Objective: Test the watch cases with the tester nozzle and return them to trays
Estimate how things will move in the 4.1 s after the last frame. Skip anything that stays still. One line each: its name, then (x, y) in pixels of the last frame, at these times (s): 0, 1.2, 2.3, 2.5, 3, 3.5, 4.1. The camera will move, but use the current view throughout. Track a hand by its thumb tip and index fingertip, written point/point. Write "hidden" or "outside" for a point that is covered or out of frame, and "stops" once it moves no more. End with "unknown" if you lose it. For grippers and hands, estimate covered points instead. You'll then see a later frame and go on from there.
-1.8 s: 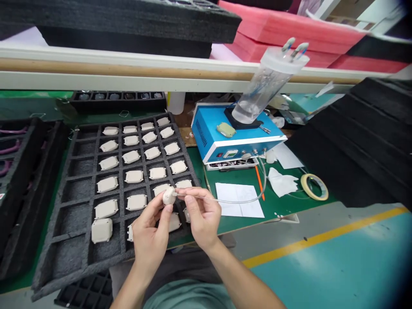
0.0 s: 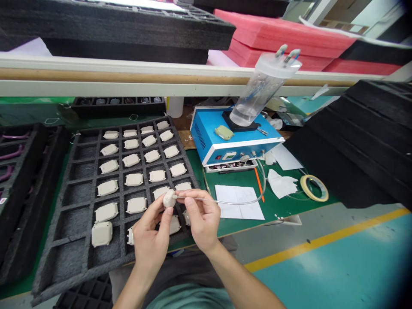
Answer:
beige watch case: (169, 198) (166, 200) (164, 209) (153, 215) (150, 218) (151, 218) (151, 214)
orange stick tool: (259, 185) (259, 185) (282, 198) (298, 191) (199, 202) (199, 202) (267, 186)
left hand: (171, 207)/(167, 194) (163, 205)/(162, 193) (161, 217)/(168, 199) (143, 213)/(162, 203) (144, 210)/(161, 209) (142, 210)/(161, 210) (146, 209)/(161, 199)
right hand: (188, 198)/(184, 197) (188, 197)/(185, 195) (271, 199)/(281, 214) (278, 200)/(283, 194) (173, 210)/(176, 209) (172, 212)/(174, 210) (246, 191)/(246, 181)

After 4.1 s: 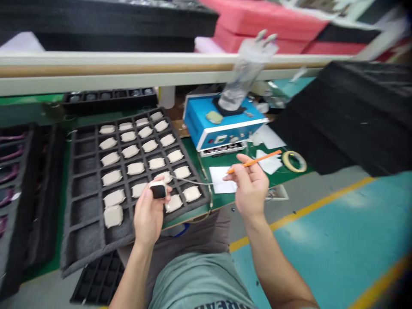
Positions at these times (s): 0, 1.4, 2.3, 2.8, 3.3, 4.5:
beige watch case: (158, 191) (386, 41) hidden hidden hidden hidden
beige watch case: (113, 215) (113, 215) (113, 215) (113, 215) (113, 215) (157, 192)
tester nozzle on clear tube: (174, 178) (174, 178) (174, 178) (174, 178) (174, 178) (171, 187)
white paper cover sheet: (335, 18) outside outside outside hidden hidden
left hand: (153, 186)/(165, 179) outside outside (349, 27)/(352, 21) (152, 237)/(157, 226) (153, 190)/(151, 184)
right hand: (236, 165)/(236, 158) (392, 31)/(369, 47) unknown

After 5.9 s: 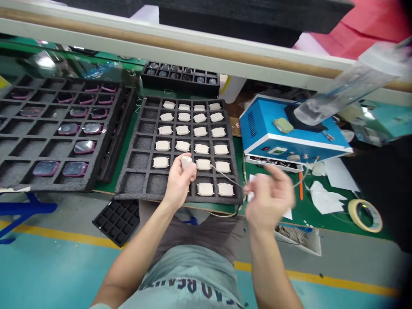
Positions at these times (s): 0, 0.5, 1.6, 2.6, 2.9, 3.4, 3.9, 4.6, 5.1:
beige watch case: (187, 162) (187, 167) (212, 159) stops
tester nozzle on clear tube: (213, 167) (209, 156) (220, 161) (220, 162) (221, 161) (221, 161) (221, 161) (226, 158) (226, 158)
left hand: (198, 163)/(192, 157) (201, 167)/(192, 160) (211, 168)/(209, 157) (212, 168)/(211, 158) (211, 168)/(210, 158) (211, 169)/(210, 158) (211, 169)/(211, 157) (213, 167)/(207, 156) (213, 166)/(205, 156)
right hand: (256, 177)/(265, 171) (267, 174)/(263, 172) (227, 166)/(223, 164) (228, 165)/(223, 164) (228, 165)/(224, 164) (228, 166)/(224, 164) (228, 166)/(224, 163) (229, 160)/(223, 160) (229, 161)/(223, 160)

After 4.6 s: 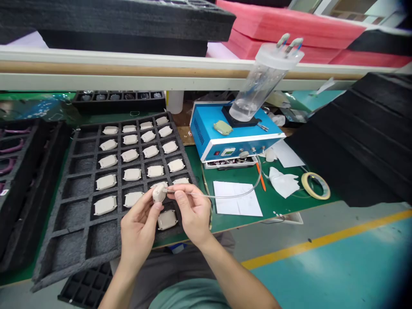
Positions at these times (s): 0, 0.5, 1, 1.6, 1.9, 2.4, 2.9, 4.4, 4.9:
beige watch case: (160, 191) (159, 191) (160, 192) (160, 191) (160, 191) (160, 192) (160, 192) (110, 246) (110, 246)
tester nozzle on clear tube: (171, 191) (171, 191) (171, 191) (171, 191) (171, 192) (171, 192) (171, 192) (168, 207) (164, 212)
left hand: (163, 202)/(158, 187) (162, 201)/(157, 187) (162, 202)/(158, 188) (162, 201)/(157, 187) (162, 201)/(157, 188) (162, 202)/(157, 188) (163, 202)/(158, 188) (76, 260)/(87, 241) outside
right hand: (176, 190)/(171, 190) (176, 191)/(171, 191) (177, 191)/(171, 191) (177, 190)/(171, 191) (177, 190)/(171, 191) (177, 190)/(171, 191) (177, 190)/(171, 191) (176, 206)/(178, 203) (166, 212)/(176, 207)

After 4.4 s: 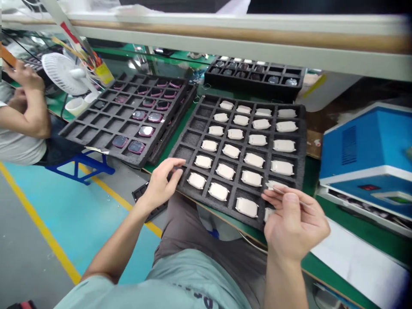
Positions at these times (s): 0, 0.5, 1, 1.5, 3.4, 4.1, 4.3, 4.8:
beige watch case: (219, 191) (219, 191) (219, 191) (219, 191) (219, 191) (244, 175) (247, 173) (253, 173)
tester nozzle on clear tube: (271, 186) (264, 188) (262, 190) (258, 187) (253, 186) (278, 178) (274, 179) (283, 178)
black foam tray of purple watches: (129, 113) (129, 113) (109, 102) (93, 87) (160, 132) (149, 114) stops
left hand: (185, 173)/(192, 167) (102, 163)/(90, 161) (74, 109)/(76, 104) (61, 89)/(65, 81) (98, 120)/(102, 118) (251, 177)/(252, 167) (259, 180)/(249, 169) (268, 178)/(258, 168)
right hand: (288, 191)/(284, 191) (274, 188)/(279, 192) (272, 193)/(276, 194) (267, 188)/(272, 191) (262, 188)/(271, 190) (295, 188)/(288, 184) (290, 186)/(285, 183) (298, 188)/(292, 184)

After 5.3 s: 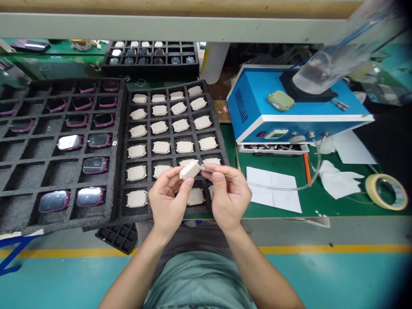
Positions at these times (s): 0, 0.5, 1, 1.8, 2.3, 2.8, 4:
tester nozzle on clear tube: (204, 168) (204, 168) (204, 167) (202, 170) (202, 177) (201, 171) (202, 167)
left hand: (195, 178)/(185, 169) (195, 178)/(186, 168) (195, 177)/(186, 169) (191, 179)/(185, 171) (190, 186)/(188, 176) (189, 181)/(186, 173) (190, 176)/(182, 169)

